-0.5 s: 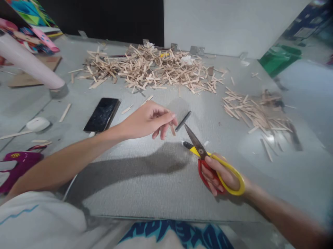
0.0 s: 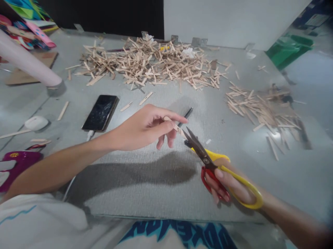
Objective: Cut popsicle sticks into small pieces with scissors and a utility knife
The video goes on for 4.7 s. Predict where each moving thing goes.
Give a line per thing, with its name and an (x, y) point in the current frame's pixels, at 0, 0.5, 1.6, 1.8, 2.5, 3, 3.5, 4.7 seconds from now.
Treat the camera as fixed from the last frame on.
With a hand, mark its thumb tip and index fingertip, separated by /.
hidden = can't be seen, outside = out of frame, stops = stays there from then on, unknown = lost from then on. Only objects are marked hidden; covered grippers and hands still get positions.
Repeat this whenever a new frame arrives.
wooden popsicle stick: (175, 127) (184, 129) (185, 128) (182, 129) (185, 125) (183, 129) (182, 130) (170, 115)
left hand: (178, 126)/(189, 125) (182, 130)/(193, 131) (179, 133)/(190, 129) (179, 131)/(187, 132) (179, 130)/(187, 131) (178, 135)/(186, 135) (177, 136)/(187, 137) (164, 121)/(169, 121)

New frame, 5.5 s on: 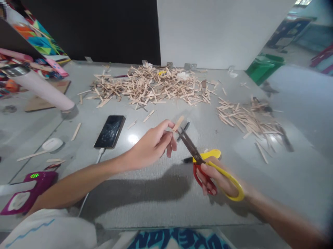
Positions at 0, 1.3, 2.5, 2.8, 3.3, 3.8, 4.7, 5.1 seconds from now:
scissors with red and yellow handles: (198, 159) (196, 160) (198, 165) (198, 165) (201, 165) (203, 161) (202, 167) (202, 168)
wooden popsicle stick: (176, 127) (177, 129) (179, 135) (179, 137) (178, 138) (175, 129) (177, 135) (180, 135)
left hand: (174, 134)/(174, 136) (176, 138)/(177, 136) (173, 145)/(179, 143) (175, 146)/(179, 145) (175, 145)/(177, 145) (172, 131)/(175, 132) (178, 141)/(176, 138) (175, 137)/(182, 135)
right hand: (198, 164)/(206, 186) (192, 164)/(207, 187) (197, 170)/(215, 192) (195, 169)/(216, 192) (198, 170)/(219, 191) (205, 166)/(204, 185) (204, 177)/(210, 192) (202, 176)/(210, 192)

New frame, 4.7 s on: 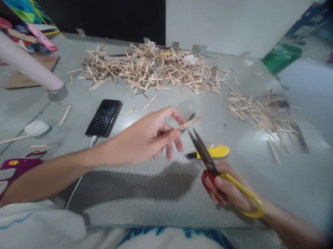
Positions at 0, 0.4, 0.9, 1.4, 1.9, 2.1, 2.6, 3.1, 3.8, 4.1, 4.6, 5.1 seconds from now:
wooden popsicle stick: (184, 126) (187, 126) (180, 128) (173, 118) (184, 125) (186, 127) (185, 130) (185, 132) (186, 133) (186, 133) (182, 124) (183, 130)
left hand: (185, 133)/(182, 129) (180, 128)/(189, 127) (181, 132)/(181, 124) (182, 113)/(178, 116) (182, 138)/(189, 138) (181, 139)/(190, 138) (179, 140)/(190, 140) (179, 140)/(184, 149) (177, 141)/(190, 143) (178, 139)/(192, 140) (177, 132)/(181, 136) (180, 139)/(180, 146)
right hand: (214, 178)/(216, 193) (211, 177)/(216, 193) (207, 173)/(214, 191) (209, 175)/(215, 192) (208, 175)/(214, 192) (206, 175)/(212, 191) (203, 173)/(217, 195) (202, 172)/(218, 197) (200, 177)/(226, 207) (208, 174)/(232, 199) (219, 169)/(227, 194) (207, 170)/(222, 197)

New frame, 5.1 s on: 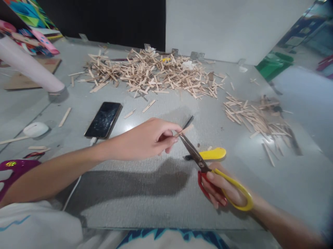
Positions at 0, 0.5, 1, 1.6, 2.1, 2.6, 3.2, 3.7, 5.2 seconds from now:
scissors with red and yellow handles: (202, 166) (202, 167) (200, 167) (212, 147) (230, 132) stops
yellow utility knife: (207, 155) (207, 155) (207, 155) (207, 155) (207, 155) (207, 155) (208, 158) (214, 151) (241, 156)
wooden popsicle stick: (182, 132) (178, 136) (178, 136) (179, 123) (183, 128) (188, 135) (188, 135) (177, 132) (186, 136)
left hand: (178, 140)/(179, 147) (176, 140)/(183, 144) (175, 141)/(181, 146) (176, 132)/(181, 128) (175, 128)/(176, 131) (182, 136)/(187, 129) (182, 136)/(183, 136) (183, 137)/(176, 136) (193, 144)/(191, 141)
right hand: (204, 171)/(219, 198) (200, 172)/(220, 198) (199, 172)/(215, 197) (210, 149)/(217, 172) (219, 135)/(235, 149) (228, 136)/(238, 143) (212, 158)/(209, 150) (214, 146)/(214, 152) (210, 143)/(214, 143)

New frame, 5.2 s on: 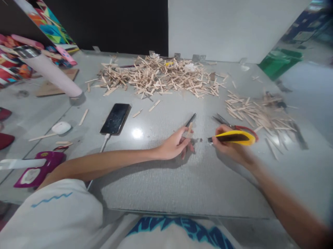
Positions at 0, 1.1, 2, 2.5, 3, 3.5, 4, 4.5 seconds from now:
yellow utility knife: (233, 138) (216, 154) (214, 159) (215, 164) (219, 158) (210, 170) (224, 149) (233, 147)
wooden popsicle stick: (189, 131) (190, 135) (190, 134) (191, 135) (192, 133) (193, 135) stops
left hand: (195, 138)/(193, 136) (195, 145)/(192, 141) (195, 145)/(192, 141) (194, 148)/(192, 142) (196, 143)/(193, 140) (196, 144)/(195, 141) (197, 145)/(200, 140) (196, 143)/(198, 139)
right hand: (211, 137)/(215, 138) (198, 146)/(197, 145) (197, 144)/(196, 144) (196, 148)/(194, 147) (198, 143)/(198, 143) (196, 153)/(191, 150) (203, 138)/(201, 140) (209, 135)/(206, 138)

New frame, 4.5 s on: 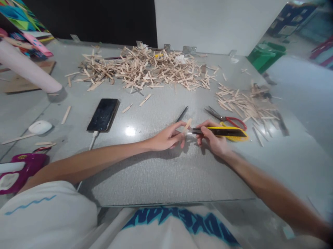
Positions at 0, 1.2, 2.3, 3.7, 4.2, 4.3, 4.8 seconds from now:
scissors with red and yellow handles: (223, 119) (223, 123) (200, 144) (200, 135) (198, 139) (197, 139) (203, 133)
yellow utility knife: (221, 133) (195, 138) stops
wooden popsicle stick: (187, 127) (182, 110) (181, 113) (182, 105) (183, 111) (182, 114) (183, 103)
left hand: (188, 135)/(191, 131) (180, 110)/(176, 113) (193, 100)/(190, 108) (178, 113)/(188, 108) (177, 117)/(183, 121) (177, 118)/(183, 122) (178, 111)/(185, 106)
right hand: (201, 126)/(198, 130) (224, 130)/(226, 131) (201, 150)/(202, 164) (203, 139)/(202, 157) (196, 145)/(207, 161) (195, 145)/(208, 161) (201, 137)/(209, 156)

